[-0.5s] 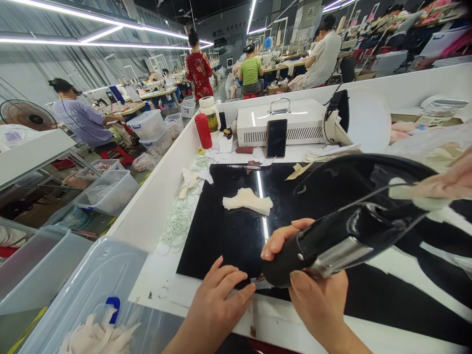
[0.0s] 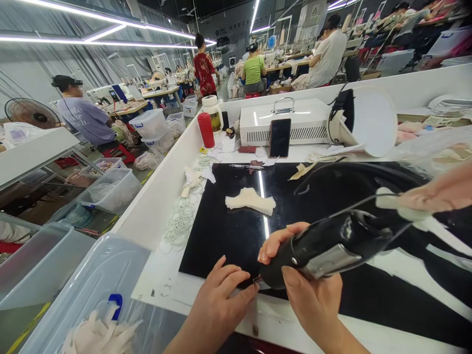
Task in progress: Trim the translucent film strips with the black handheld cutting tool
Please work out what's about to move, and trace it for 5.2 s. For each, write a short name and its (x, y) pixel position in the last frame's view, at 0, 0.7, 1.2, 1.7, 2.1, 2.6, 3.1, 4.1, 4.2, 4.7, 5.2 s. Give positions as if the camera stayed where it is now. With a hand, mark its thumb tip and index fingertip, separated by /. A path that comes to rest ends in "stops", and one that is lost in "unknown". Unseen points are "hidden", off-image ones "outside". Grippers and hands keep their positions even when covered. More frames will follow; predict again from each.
black handheld cutting tool: (327, 250) (328, 251) (396, 214) (363, 222) (359, 222) (358, 225) (360, 240) (354, 244) (372, 240) (424, 226) (388, 219)
translucent film strip: (262, 283) (259, 282) (286, 273) (291, 273) (288, 273) (285, 273) (277, 277) (269, 280) (273, 273) (274, 250) (278, 251)
left hand: (248, 290)/(256, 288) (247, 285)/(256, 279) (257, 269)/(267, 258) (273, 290)/(287, 257) (275, 294)/(288, 255) (279, 308)/(289, 255) (277, 312)/(291, 256) (276, 307)/(289, 257) (277, 302)/(286, 258) (247, 226)/(253, 230) (278, 263)/(282, 246)
right hand: (284, 258)/(289, 235) (287, 264)/(289, 239) (321, 237)/(338, 214) (311, 232)/(330, 214) (308, 230)/(324, 210) (313, 232)/(325, 213) (312, 243)/(318, 226) (306, 249)/(308, 237) (319, 246)/(327, 224) (351, 231)/(371, 216) (331, 224)/(350, 211)

